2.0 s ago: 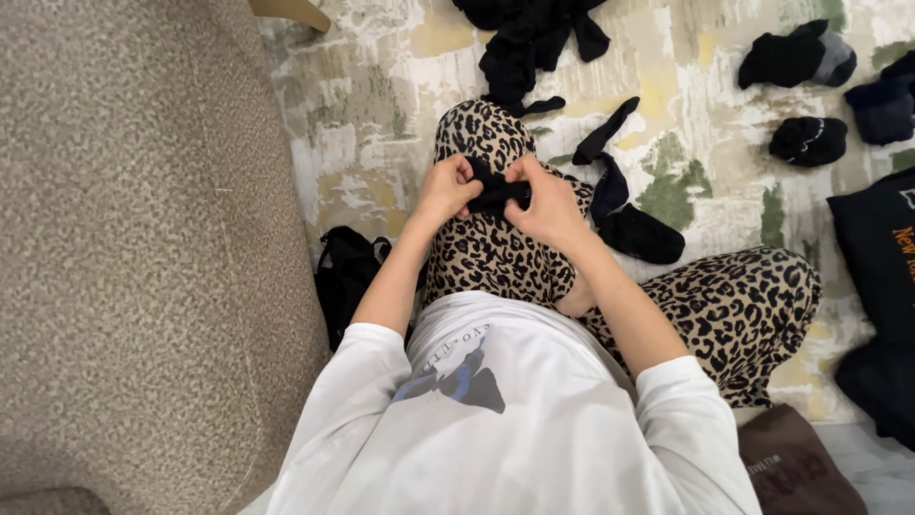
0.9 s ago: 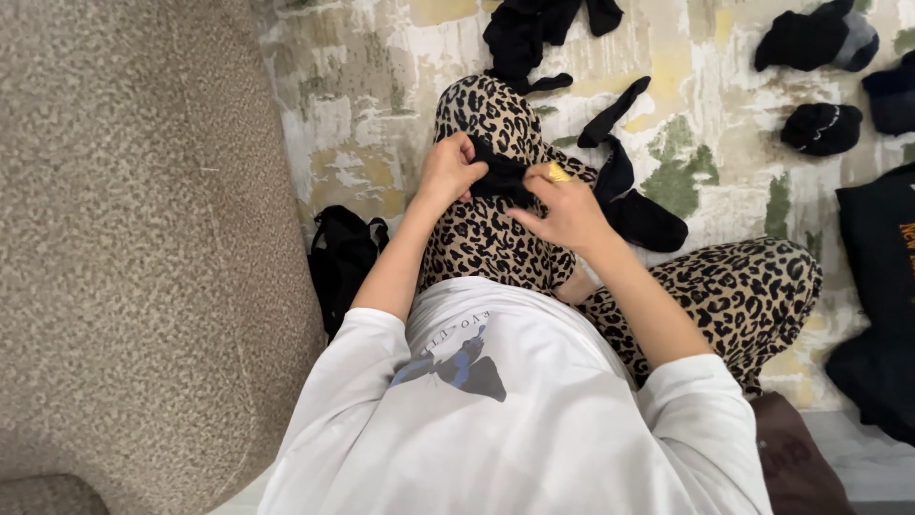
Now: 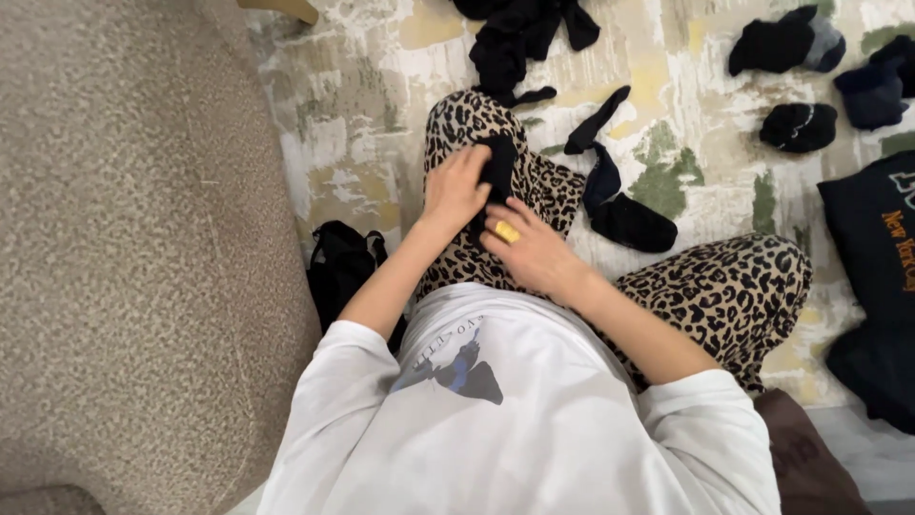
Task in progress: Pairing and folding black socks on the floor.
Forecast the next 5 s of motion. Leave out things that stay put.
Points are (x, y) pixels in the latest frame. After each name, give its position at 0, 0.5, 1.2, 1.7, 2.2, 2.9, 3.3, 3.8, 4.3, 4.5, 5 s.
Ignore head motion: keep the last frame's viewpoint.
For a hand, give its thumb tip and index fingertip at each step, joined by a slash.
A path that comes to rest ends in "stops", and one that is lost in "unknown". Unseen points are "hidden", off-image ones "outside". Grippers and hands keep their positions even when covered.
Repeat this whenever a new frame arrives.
black sock pair: (495, 175) (492, 184) (622, 174) (831, 57) stops
black ankle sock: hidden hidden hidden outside outside (584, 98) (592, 145) (602, 187) (609, 170) (596, 168) (508, 175)
navy sock: (602, 175) (602, 175) (602, 175) (602, 175) (571, 175) (577, 134) stops
left hand: (486, 188)/(489, 159) (483, 194)/(477, 182) (563, 209)/(566, 201) (455, 29)/(451, 21) outside (583, 124)/(571, 117) (544, 123)/(541, 109) (553, 178)/(584, 176) (528, 134)/(625, 150) (518, 124)/(610, 146) (446, 176)/(456, 197)
right hand: (510, 254)/(491, 237) (505, 206)/(500, 190) (652, 163)/(660, 154) (628, 176)/(644, 164) (568, 204)/(575, 198) (595, 138)/(607, 123) (646, 174)/(635, 170) (659, 137)/(655, 142) (652, 143)/(606, 138) (683, 139)/(633, 138) (546, 153)/(552, 152)

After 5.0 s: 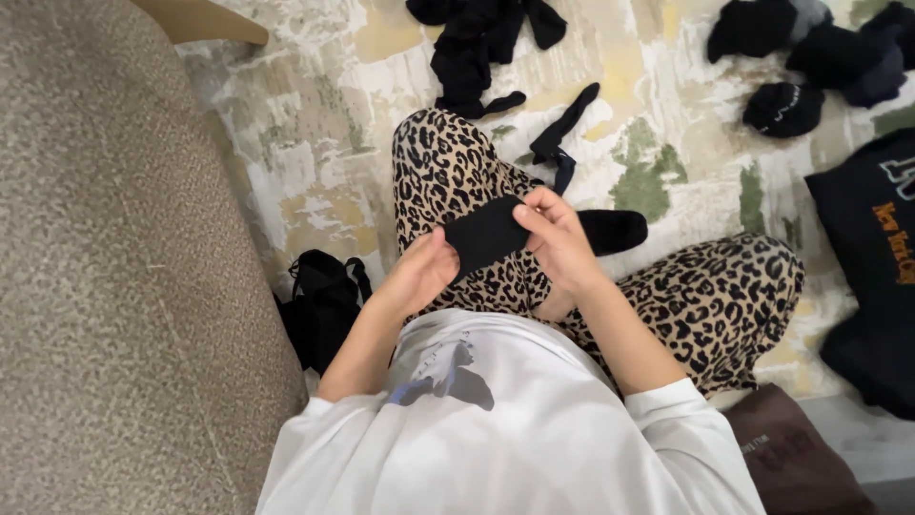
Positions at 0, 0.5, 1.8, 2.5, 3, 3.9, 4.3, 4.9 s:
black ankle sock: (486, 235) (456, 210) stops
black ankle sock: (460, 60) (460, 60) (574, 203) (579, 212) (548, 220) (472, 276) stops
black ankle sock: hidden (471, 21) (471, 21) (471, 21) (471, 21) outside (481, 29) (532, 222)
left hand: (422, 238)/(434, 264) (391, 211)/(404, 211) (534, 200)/(563, 214) (513, 205)/(588, 206) (497, 238)/(488, 197) (443, 36)/(435, 1) (457, 11)/(465, 14) (462, 206)/(461, 165)
right hand: (524, 207)/(530, 204) (498, 118)/(498, 106) (655, 167)/(654, 149) (643, 190)/(613, 182) (580, 209)/(579, 192) (539, 207)/(536, 200) (552, 185)/(549, 177) (568, 219)/(564, 204)

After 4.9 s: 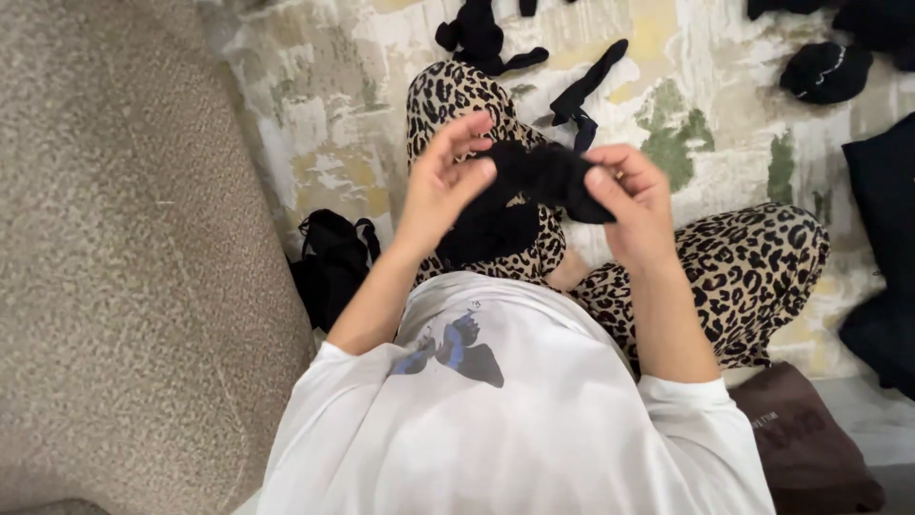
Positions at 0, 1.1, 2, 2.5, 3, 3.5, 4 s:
black ankle sock: (558, 179) (510, 222) (488, 215) (480, 210) (477, 210) (480, 179) (504, 222)
left hand: (488, 162)/(486, 121) (469, 222)/(468, 243) (430, 216)/(435, 249) (420, 216)/(424, 251) (429, 222)/(416, 219) (418, 195)/(407, 223) (553, 276)/(536, 271)
right hand: (594, 177)/(590, 162) (554, 205)/(554, 200) (552, 212)/(559, 187) (553, 202)/(563, 193) (543, 200)/(544, 190) (551, 164)/(555, 163) (565, 235)/(516, 233)

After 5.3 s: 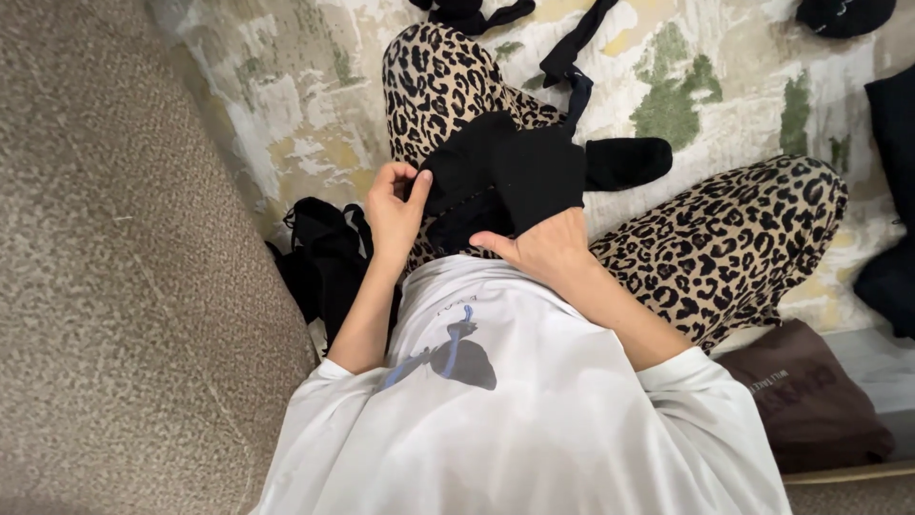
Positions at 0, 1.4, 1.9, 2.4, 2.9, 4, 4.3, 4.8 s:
black ankle sock: (465, 157) (622, 112) (563, 134) (561, 157) (477, 109) (454, 117) (464, 102) (475, 108)
black ankle sock: (540, 175) (604, 117) (558, 137) (555, 158) (477, 104) (454, 115) (458, 99) (468, 106)
left hand: (425, 173)/(413, 175) (541, 253)/(552, 240) (546, 183)/(543, 176) (522, 125)/(508, 89) (439, 42)/(440, 58) (434, 64)/(414, 56) (467, 114)/(450, 91) (452, 129)/(457, 86)
right hand: (473, 242)/(503, 169) (517, 157)/(560, 89) (526, 175)/(525, 128) (500, 186)/(507, 130) (514, 180)/(511, 157) (520, 184)/(493, 167) (502, 191)/(502, 173) (493, 186)/(487, 173)

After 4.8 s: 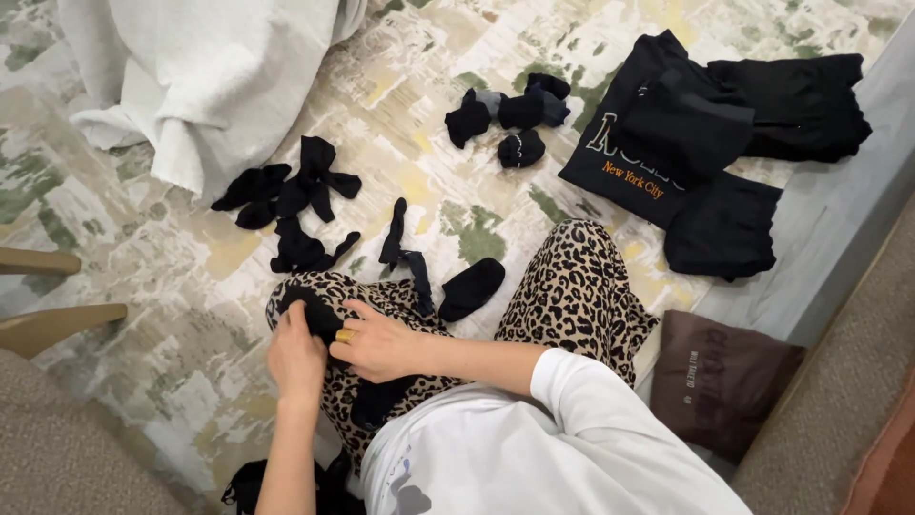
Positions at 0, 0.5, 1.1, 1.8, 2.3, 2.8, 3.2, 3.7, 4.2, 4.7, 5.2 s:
black ankle sock: (315, 313) (313, 307) (317, 313) (331, 294) (343, 321) (413, 207) (448, 172) stops
black ankle sock: (315, 313) (313, 307) (317, 313) (331, 294) (343, 321) (413, 207) (448, 172) stops
black ankle sock: (303, 196) (303, 196) (303, 196) (303, 196) (303, 196) (303, 196) (303, 196) (276, 196) (324, 198) (382, 298) (363, 336)
left hand: (312, 335)/(301, 304) (291, 322)/(292, 301) (308, 337)/(302, 333) (349, 316)/(343, 309) (348, 326)/(348, 317) (340, 319)/(346, 313) (236, 315)/(224, 316) (279, 325)/(249, 320) (265, 326)/(237, 320) (356, 306)/(345, 289) (335, 313)/(335, 308)
right hand: (355, 359)/(345, 352) (347, 383)/(332, 379) (331, 331)/(328, 320) (357, 304)/(359, 293) (351, 320)/(358, 306) (407, 250)/(411, 231) (413, 223)/(412, 221) (270, 175)/(261, 171) (328, 203)/(346, 208) (362, 298)/(386, 303) (370, 408)/(390, 401)

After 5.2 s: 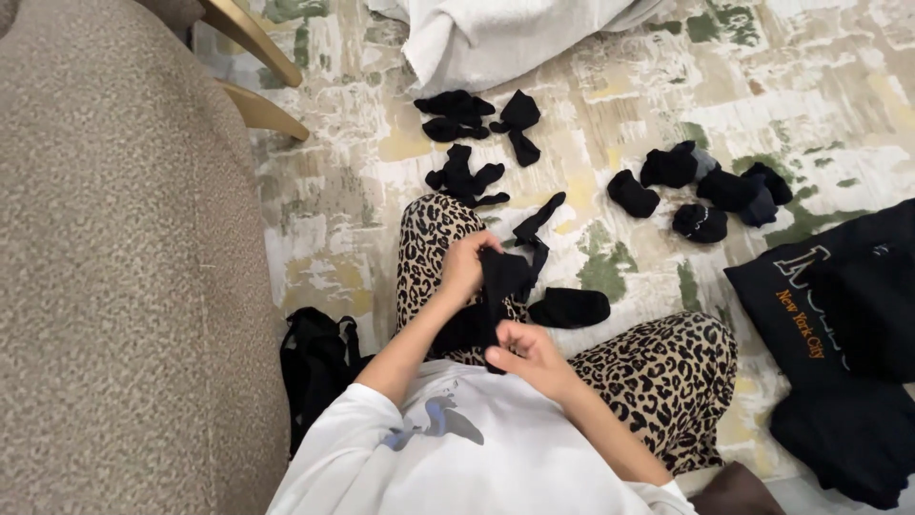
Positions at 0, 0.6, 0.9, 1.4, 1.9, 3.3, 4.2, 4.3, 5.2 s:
black ankle sock: (500, 286) (589, 361) (516, 269) (512, 256) (491, 275) (447, 262) stops
black ankle sock: (452, 129) (452, 129) (452, 129) (452, 129) (452, 129) (442, 115) (535, 240) (536, 250) (519, 343)
left hand: (494, 253)/(498, 249) (523, 344)/(539, 339) (427, 275)/(479, 249) (451, 257)/(480, 274) (465, 280)/(464, 273) (406, 235)/(386, 219) (527, 255)/(522, 255) (528, 258)/(526, 262) (528, 295)/(519, 290)
right hand: (493, 349)/(510, 353) (485, 299)/(490, 307) (540, 252)/(508, 252) (545, 237)/(545, 237) (522, 252)/(525, 238) (450, 122)/(445, 111) (537, 253)/(546, 243) (542, 259)/(552, 253) (544, 357)/(530, 358)

